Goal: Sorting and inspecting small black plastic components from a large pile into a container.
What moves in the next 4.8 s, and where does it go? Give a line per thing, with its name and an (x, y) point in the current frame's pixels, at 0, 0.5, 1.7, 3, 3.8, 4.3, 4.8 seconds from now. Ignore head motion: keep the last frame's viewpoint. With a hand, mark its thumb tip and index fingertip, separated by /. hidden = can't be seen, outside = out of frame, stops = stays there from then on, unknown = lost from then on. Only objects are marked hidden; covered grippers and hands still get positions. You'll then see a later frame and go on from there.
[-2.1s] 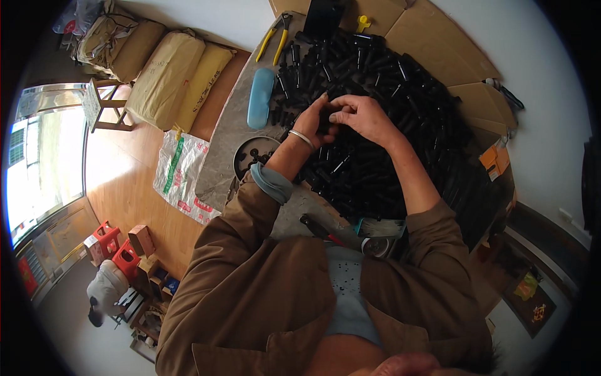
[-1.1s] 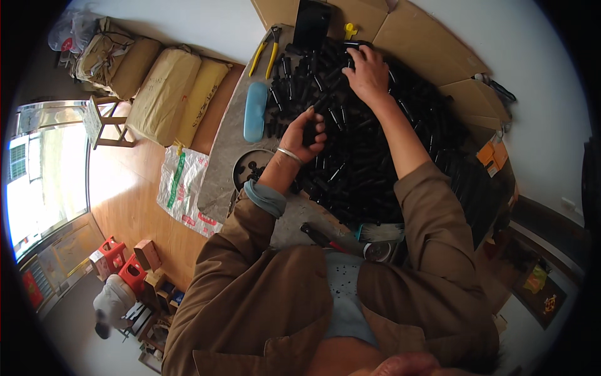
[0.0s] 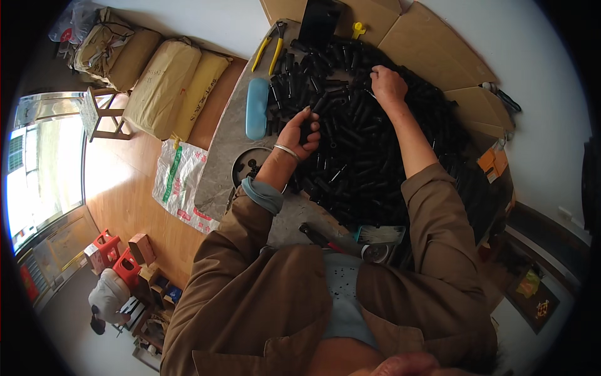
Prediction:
handful of small black plastic parts: (305, 131) hidden (312, 130) (330, 136) (330, 142) stops
right hand: (373, 74)/(374, 70) (360, 68)/(371, 69) (379, 72)/(380, 70) (337, 148)/(351, 132) (383, 144)/(365, 145) (334, 158)/(344, 141) (342, 158)/(339, 139)

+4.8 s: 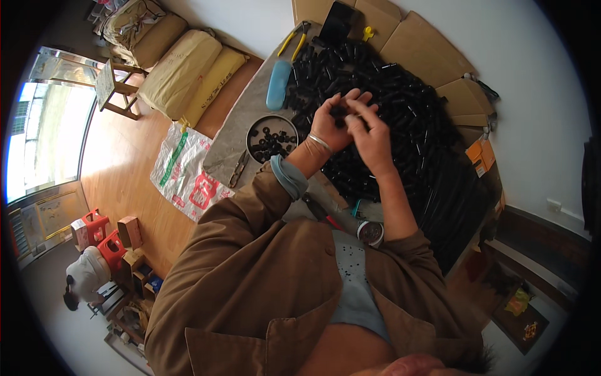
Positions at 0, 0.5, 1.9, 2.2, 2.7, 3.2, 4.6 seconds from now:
handful of small black plastic parts: (339, 113) (339, 120) (317, 124) (317, 122) (316, 116) (325, 107) (336, 115)
small bunch of black plastic rings: hidden hidden hidden hidden hidden (356, 92) (370, 113)
left hand: (338, 96)/(358, 90) (337, 103)/(354, 102) (318, 105)/(327, 108) (315, 107)/(325, 112) (311, 102)/(326, 101) (317, 91)/(331, 88) (330, 99)/(348, 90)
right hand: (350, 118)/(348, 104) (342, 124)/(347, 117) (381, 68)/(380, 64) (367, 55)/(367, 52) (360, 55)/(361, 52) (353, 96)/(349, 91) (365, 116)/(360, 110)

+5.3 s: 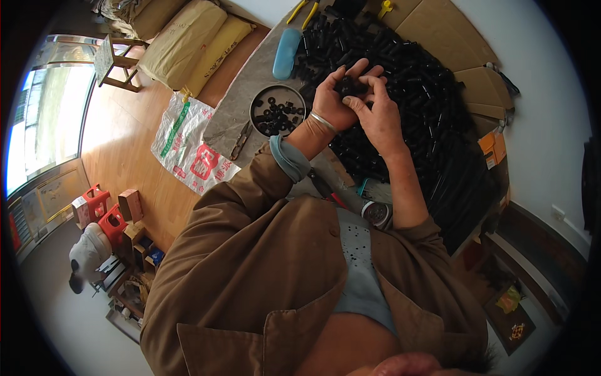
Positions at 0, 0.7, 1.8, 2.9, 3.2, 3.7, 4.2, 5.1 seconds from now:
handful of small black plastic parts: (348, 87) (342, 87) (346, 91) (346, 90) (344, 89) (348, 95) (335, 103) (231, 109)
small bunch of black plastic rings: (381, 102) (377, 113) (384, 109) (371, 98) (368, 95) (359, 100) (345, 105) (287, 106)
left hand: (343, 69)/(366, 60) (336, 66)/(360, 58) (340, 67)/(366, 61) (340, 67)/(365, 62) (340, 69)/(363, 64) (339, 71)/(370, 73) (313, 81)/(346, 85) (209, 103)/(230, 107)
right hand: (348, 98)/(362, 83) (370, 96)/(366, 94) (395, 86)/(372, 88) (349, 103)/(357, 86) (357, 100)/(361, 91) (345, 104)/(353, 84) (335, 110)/(343, 101) (283, 108)/(287, 98)

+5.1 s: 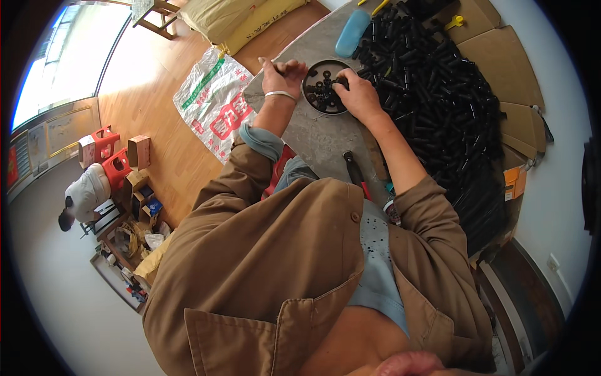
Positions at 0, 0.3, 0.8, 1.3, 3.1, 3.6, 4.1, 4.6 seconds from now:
handful of small black plastic parts: (281, 71) (285, 73) (317, 67) (406, 79) hidden hidden hidden hidden
left hand: (258, 59)/(281, 69) (264, 61)/(285, 73) (302, 40)/(316, 60) (414, 65)/(420, 69) (407, 68)/(411, 78) (426, 77)/(431, 86) (427, 89)/(428, 91) (421, 75)/(422, 77)
right hand: (336, 85)/(342, 76) (347, 88)/(341, 70) (351, 88)/(346, 81) (461, 49)/(458, 48) (434, 73)/(435, 65) (437, 94)/(434, 82) (464, 94)/(465, 85) (434, 92)/(430, 78)

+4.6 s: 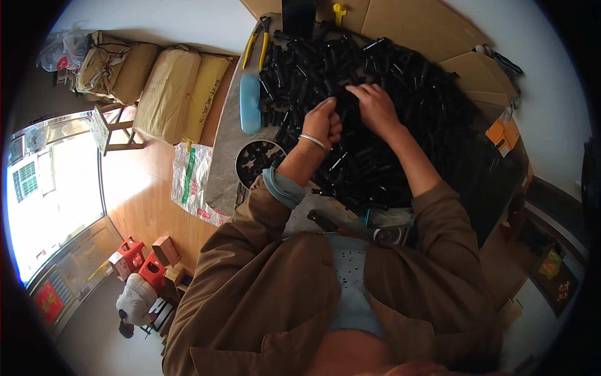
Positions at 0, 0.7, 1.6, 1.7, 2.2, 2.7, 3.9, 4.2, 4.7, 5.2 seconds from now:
handful of small black plastic parts: hidden hidden hidden hidden hidden hidden hidden hidden (348, 123) (335, 143)
left hand: (336, 100)/(341, 97) (311, 101)/(310, 94) (302, 104)/(301, 98) (302, 105)/(304, 99) (341, 125)/(351, 127) (334, 110)/(344, 112) (371, 117)/(368, 118) (381, 135)/(376, 134) (351, 92)/(359, 111) (342, 109)/(355, 130)
right hand: (364, 101)/(352, 90) (344, 64)/(336, 56) (327, 86)/(320, 72) (339, 76)/(333, 62) (410, 89)/(416, 79) (351, 85)/(351, 69) (400, 92)/(395, 84) (378, 77)/(377, 74) (372, 86)/(370, 84) (378, 92)/(379, 89)

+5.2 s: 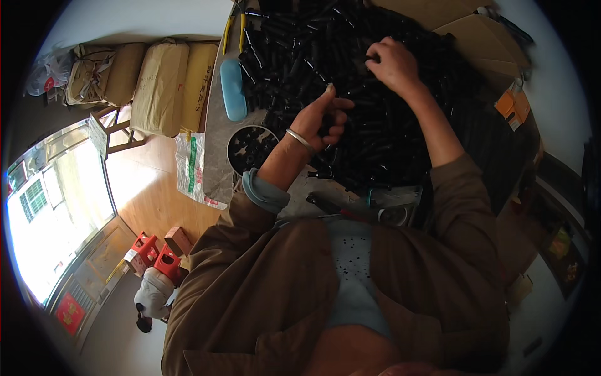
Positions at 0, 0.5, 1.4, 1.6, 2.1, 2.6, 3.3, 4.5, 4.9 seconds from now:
handful of small black plastic parts: (327, 122) (331, 116) (340, 106) (341, 101) (330, 102) (334, 102) hidden (330, 88) (327, 82)
left hand: (331, 84)/(349, 107) (348, 85)/(349, 84) (352, 80)/(358, 94) (343, 70)/(358, 86) (338, 72)/(344, 88) (341, 74)/(346, 90) unknown
right hand: (372, 63)/(373, 59) (387, 82)/(385, 71) (382, 81)/(386, 72) (366, 90)/(370, 79) (390, 39)/(389, 30) (383, 35)/(374, 23) (376, 20)/(384, 17) (386, 25)/(386, 28) (368, 21)/(370, 12)

